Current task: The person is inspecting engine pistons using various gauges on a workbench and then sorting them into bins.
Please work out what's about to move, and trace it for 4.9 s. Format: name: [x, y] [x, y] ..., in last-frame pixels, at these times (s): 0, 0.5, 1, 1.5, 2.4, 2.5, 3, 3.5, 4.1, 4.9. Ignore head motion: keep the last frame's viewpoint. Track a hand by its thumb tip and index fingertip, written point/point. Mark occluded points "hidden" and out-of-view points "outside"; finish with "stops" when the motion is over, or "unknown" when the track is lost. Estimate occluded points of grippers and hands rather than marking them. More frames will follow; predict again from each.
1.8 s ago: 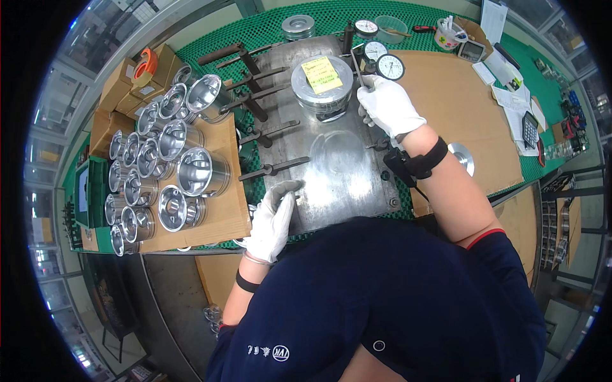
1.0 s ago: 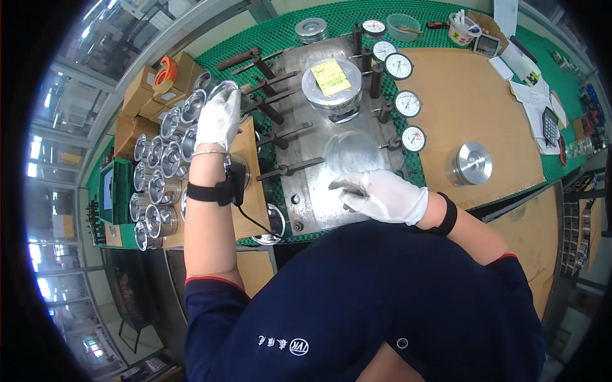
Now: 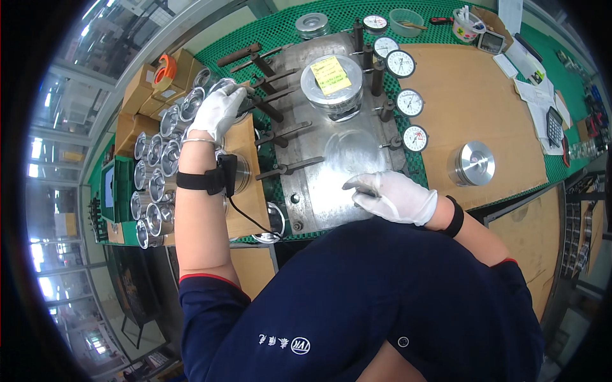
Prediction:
left hand: [244, 92]/[242, 92] [238, 85]/[238, 80] [252, 76]/[249, 67] [262, 102]/[245, 99] [357, 106]/[325, 56] [357, 108]/[324, 58] [352, 118]/[321, 63] [350, 112]/[321, 57] stops
right hand: [358, 200]/[349, 187] [374, 202]/[368, 190] [394, 175]/[386, 159] [411, 162]/[401, 148] [364, 117]/[373, 94] [360, 116]/[368, 96] [353, 131]/[366, 96] [352, 129]/[374, 95] stops

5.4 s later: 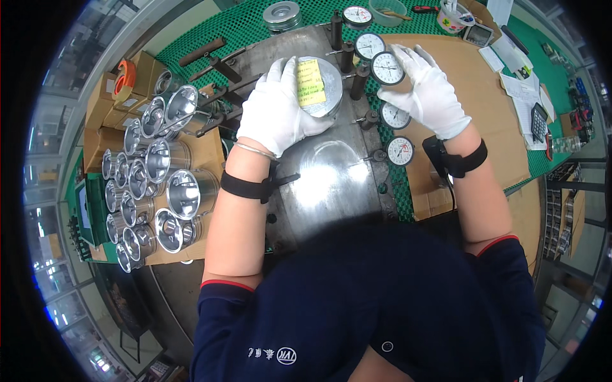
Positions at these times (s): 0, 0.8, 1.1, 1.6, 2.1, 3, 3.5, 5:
right hand: [387, 88]/[394, 50] [379, 85]/[389, 54] [379, 84]/[401, 47] [328, 147]/[339, 101] [327, 147]/[348, 96] [325, 145]/[348, 95] [323, 145]/[346, 92] [369, 80]/[384, 47]

